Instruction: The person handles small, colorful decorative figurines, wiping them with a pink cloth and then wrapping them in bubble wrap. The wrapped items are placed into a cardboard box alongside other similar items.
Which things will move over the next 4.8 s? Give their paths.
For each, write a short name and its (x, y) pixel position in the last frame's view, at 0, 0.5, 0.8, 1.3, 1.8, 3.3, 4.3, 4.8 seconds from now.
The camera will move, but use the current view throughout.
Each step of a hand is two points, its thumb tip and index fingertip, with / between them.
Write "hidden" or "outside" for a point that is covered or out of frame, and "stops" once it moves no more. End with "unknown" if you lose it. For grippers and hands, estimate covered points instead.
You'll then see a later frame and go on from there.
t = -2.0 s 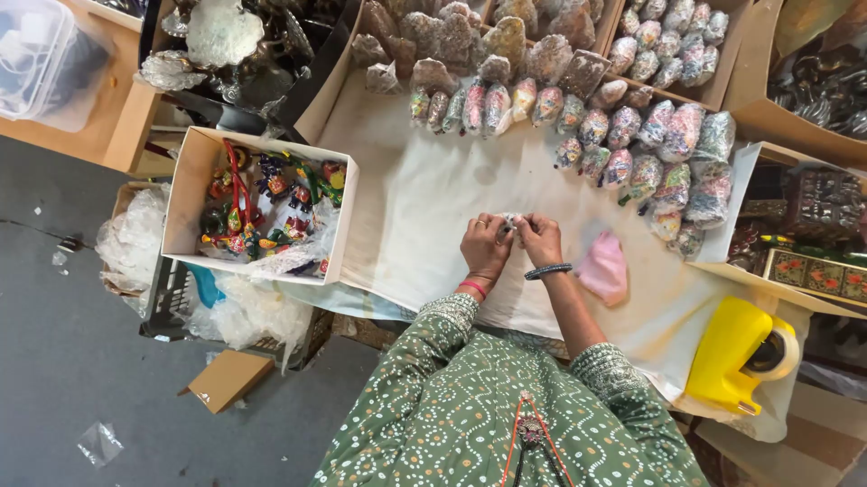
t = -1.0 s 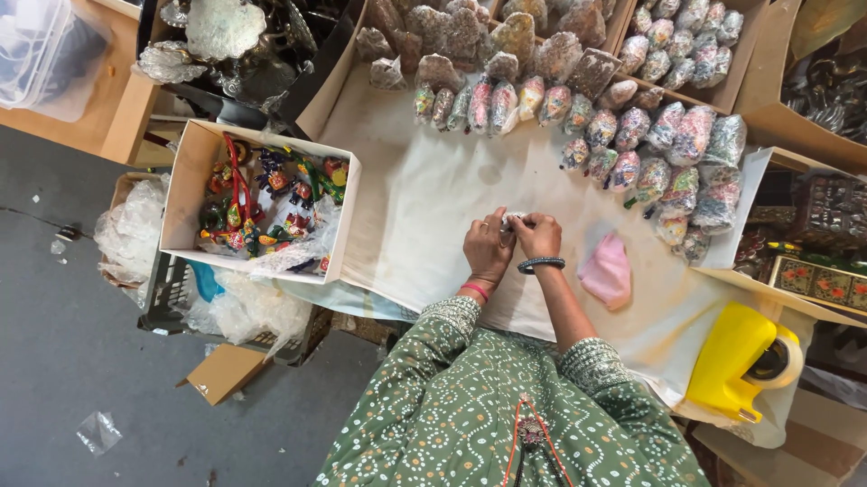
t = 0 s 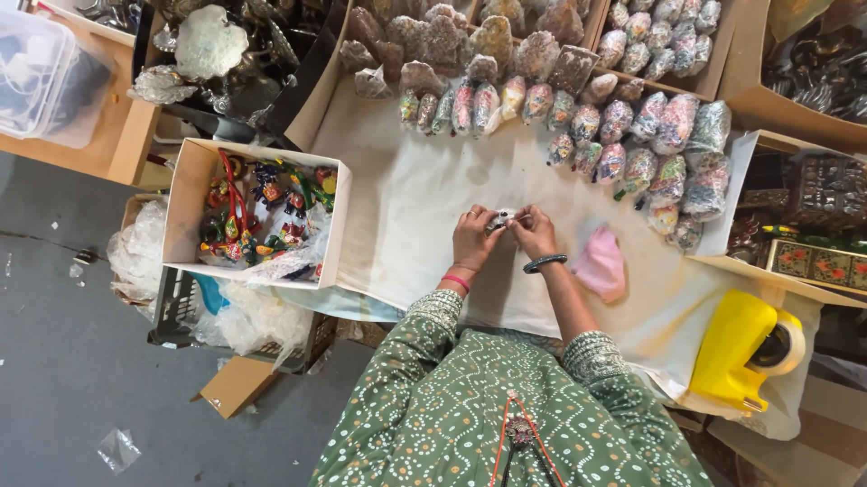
small bubble-wrapped figurine: (503, 219) (494, 217) (493, 204) (521, 215) (517, 222) (505, 218) (516, 225) (520, 226)
left hand: (504, 229)/(496, 215) (495, 223)/(486, 214) (488, 211)/(482, 208) (493, 213)/(490, 203) (519, 233)/(522, 219) (503, 220)/(504, 215) (513, 222)/(515, 221) (517, 223)/(520, 222)
right hand: (508, 219)/(516, 216) (506, 223)/(514, 222) (506, 234)/(526, 210) (525, 232)/(529, 210) (529, 234)/(525, 216) (762, 373)/(766, 374) (745, 391)/(745, 389) (767, 399)/(761, 399)

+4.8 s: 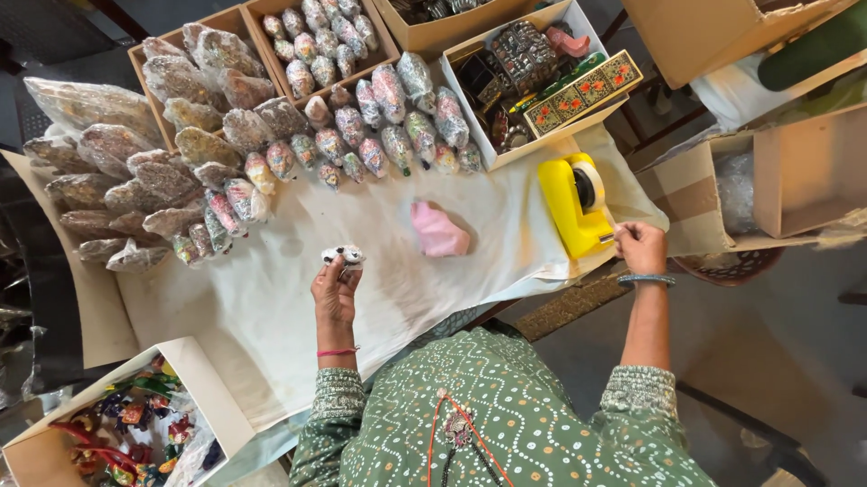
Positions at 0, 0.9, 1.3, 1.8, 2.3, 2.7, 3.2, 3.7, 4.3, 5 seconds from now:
small bubble-wrapped figurine: (343, 257) (353, 258) (364, 264) (361, 270) (365, 274) (365, 271) (349, 263) (352, 261) (358, 265) (364, 266)
left hand: (337, 258)/(341, 253) (351, 261)/(352, 248) (367, 269)/(363, 254) (367, 272)/(366, 261) (373, 278)/(369, 266) (364, 280)/(371, 265) (343, 260)/(342, 253) (343, 257)/(346, 257) (360, 267)/(355, 253) (362, 269)/(359, 254)
right hand: (617, 224)/(615, 227) (619, 264)/(624, 262) (425, 263)/(425, 258) (380, 275)/(382, 265) (379, 280)/(381, 265) (376, 266)/(374, 257) (360, 284)/(352, 246) (362, 265)/(357, 248) (378, 244)/(372, 250) (621, 213)/(625, 214)

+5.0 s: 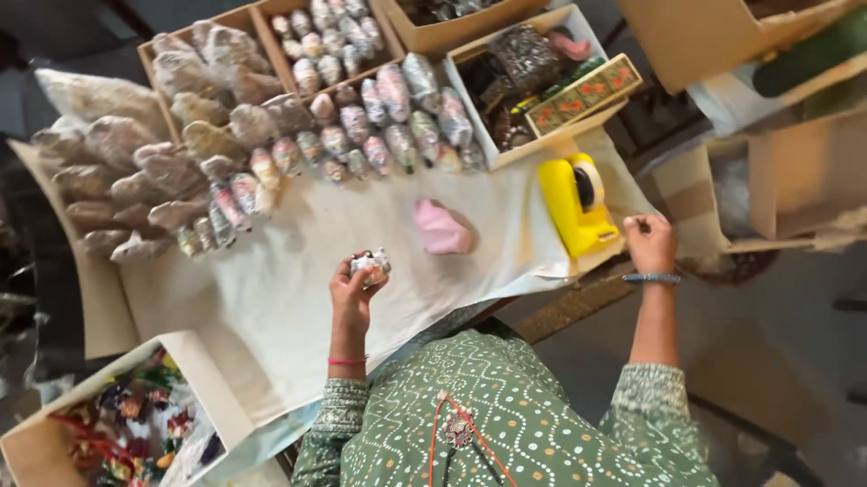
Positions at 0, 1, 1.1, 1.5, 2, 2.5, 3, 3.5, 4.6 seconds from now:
left hand: (368, 267)/(365, 252) (376, 262)/(372, 248) (377, 261)/(373, 247) (378, 263)/(376, 249) (393, 269)/(389, 247) (398, 271)/(392, 254) (401, 272)/(394, 255) (396, 270)/(393, 253) (364, 265)/(362, 238)
right hand: (630, 217)/(633, 218) (618, 223)/(616, 223) (620, 230)/(618, 225) (612, 239)/(624, 237) (543, 249)/(552, 244) (403, 270)/(409, 264) (403, 269)/(413, 256) (407, 261)/(418, 252) (394, 245)/(387, 236)

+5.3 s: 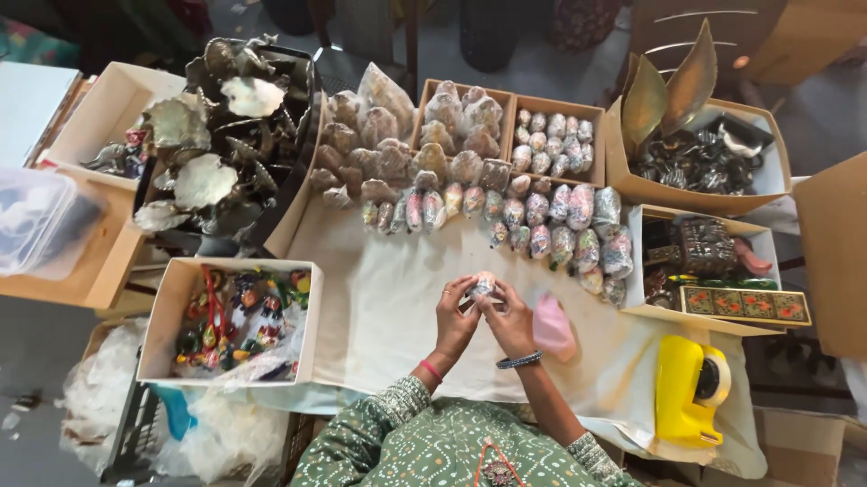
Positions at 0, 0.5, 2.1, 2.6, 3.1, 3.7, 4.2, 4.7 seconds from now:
small bubble-wrapped figurine: (484, 285) (487, 286) (482, 223) stops
pink cloth: (553, 326) (553, 326) (553, 326) (508, 328) (466, 331) (402, 341) (548, 291) (554, 301)
right hand: (480, 295)/(495, 277) (488, 295)/(498, 280) (482, 237)/(494, 217) (527, 293)/(542, 280) (484, 337)/(481, 317) (416, 340)/(405, 334) (547, 310)/(547, 290) (548, 312)/(556, 297)

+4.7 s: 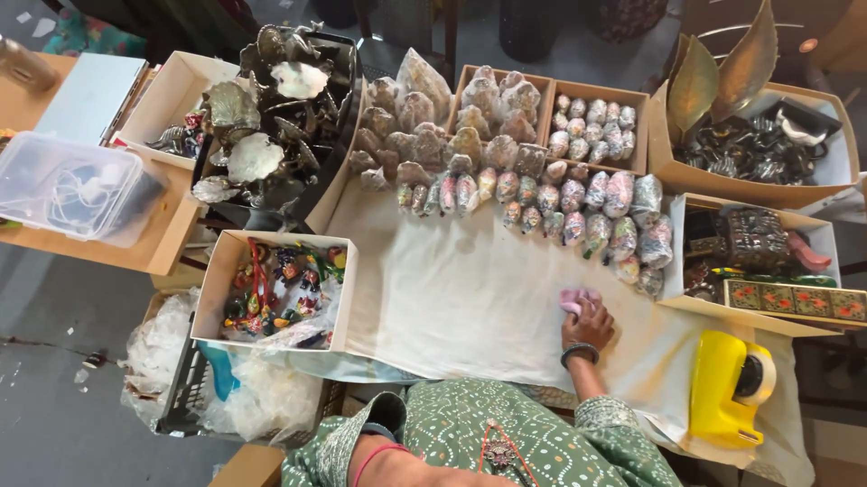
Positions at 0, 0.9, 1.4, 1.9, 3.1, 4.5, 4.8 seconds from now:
pink cloth: (578, 300) (584, 302) (587, 305) (589, 309) (491, 300) (478, 286) (493, 294)
dark blue painted figurine: (287, 266) (287, 266) (287, 266) (281, 278) (474, 301) (470, 301) (476, 287)
left hand: outside (300, 318)/(281, 306) (295, 284)/(289, 276) (294, 282)/(278, 276) (487, 304)/(487, 292) (483, 307)/(474, 285) (476, 288)/(475, 282)
right hand: (573, 312)/(582, 297) (586, 318)/(593, 308) (589, 323)/(598, 314) (589, 321)/(597, 318) (492, 308)/(495, 289) (476, 276)/(483, 274) (500, 276)/(501, 280)

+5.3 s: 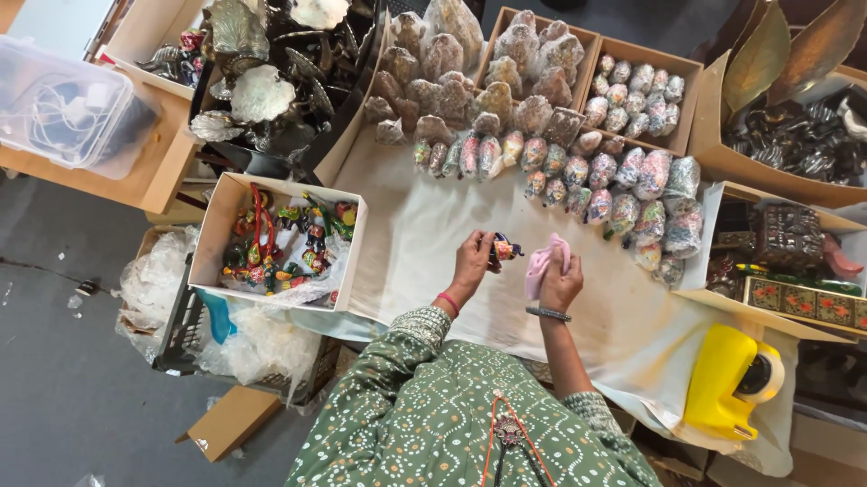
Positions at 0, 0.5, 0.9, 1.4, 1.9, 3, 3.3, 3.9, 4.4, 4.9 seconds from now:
pink cloth: (546, 262) (510, 258) (531, 258) (520, 249) (534, 258) (522, 249) (546, 256) (525, 248) (534, 258) (526, 258)
dark blue painted figurine: (503, 250) (503, 250) (513, 255) (503, 260) (502, 263) (508, 251) (520, 248) (509, 250) (513, 238) (508, 240)
left hand: (492, 233)/(497, 242) (500, 236)/(505, 250) (511, 245)/(515, 254) (501, 238)/(515, 244) (490, 226)/(511, 253) (497, 226)/(526, 229) (512, 243)/(517, 232) (515, 255)/(509, 208) (512, 249)/(509, 214) (504, 238)/(507, 221)
right hand: (555, 247)/(553, 254) (506, 257)/(517, 250) (532, 247)/(535, 252) (516, 256)/(522, 245) (536, 235)/(531, 237) (506, 254)/(522, 230) (537, 239)/(543, 243) (518, 257)/(519, 242) (529, 262)/(523, 253) (520, 252)/(526, 234)

